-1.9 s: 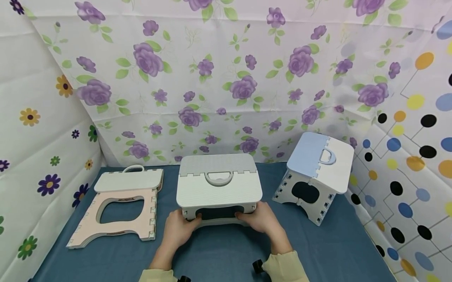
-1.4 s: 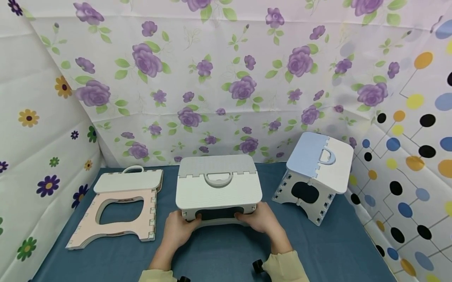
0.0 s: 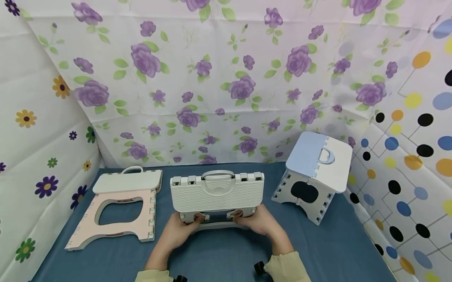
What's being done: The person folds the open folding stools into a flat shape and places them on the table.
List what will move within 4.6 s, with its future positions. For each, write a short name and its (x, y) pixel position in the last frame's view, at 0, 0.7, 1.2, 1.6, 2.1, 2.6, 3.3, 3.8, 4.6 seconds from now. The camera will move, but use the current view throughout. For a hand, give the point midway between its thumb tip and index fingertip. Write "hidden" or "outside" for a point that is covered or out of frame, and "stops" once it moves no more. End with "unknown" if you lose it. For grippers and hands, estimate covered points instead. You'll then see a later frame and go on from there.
pale green folding stool: (218, 199) (217, 199) (217, 199) (218, 199) (218, 199) (217, 198) (214, 193) (210, 188) (202, 194)
left hand: (200, 213) (200, 214) (189, 207) (192, 211) (193, 211) (192, 213) (191, 208) (185, 205) (178, 208)
right hand: (231, 206) (231, 210) (246, 210) (243, 210) (242, 210) (242, 209) (240, 208) (236, 207) (229, 207)

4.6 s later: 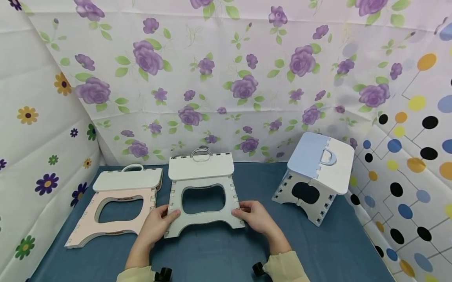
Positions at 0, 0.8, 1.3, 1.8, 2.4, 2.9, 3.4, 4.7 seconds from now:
pale green folding stool: (203, 193) (200, 198) (199, 201) (197, 200) stops
right hand: (230, 207) (227, 208) (225, 210) (220, 218) (222, 217) (221, 217) (221, 217) (325, 210)

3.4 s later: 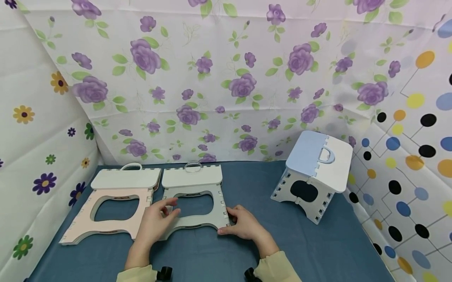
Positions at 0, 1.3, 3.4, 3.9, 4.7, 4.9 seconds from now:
blue and white folding stool: (314, 175) (314, 175) hidden hidden (302, 182) (299, 183)
right hand: (220, 215) (324, 209) unknown

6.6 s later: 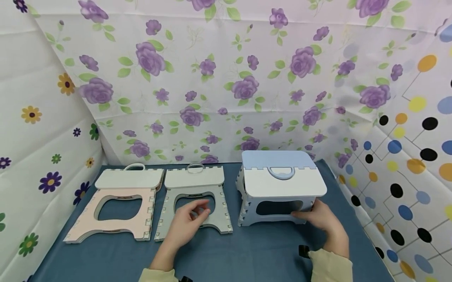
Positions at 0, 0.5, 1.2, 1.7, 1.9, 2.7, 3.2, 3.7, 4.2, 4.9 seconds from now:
left hand: (208, 203) (231, 202) (243, 209) stops
right hand: (293, 202) (289, 201) (289, 203) (286, 202) (285, 203) stops

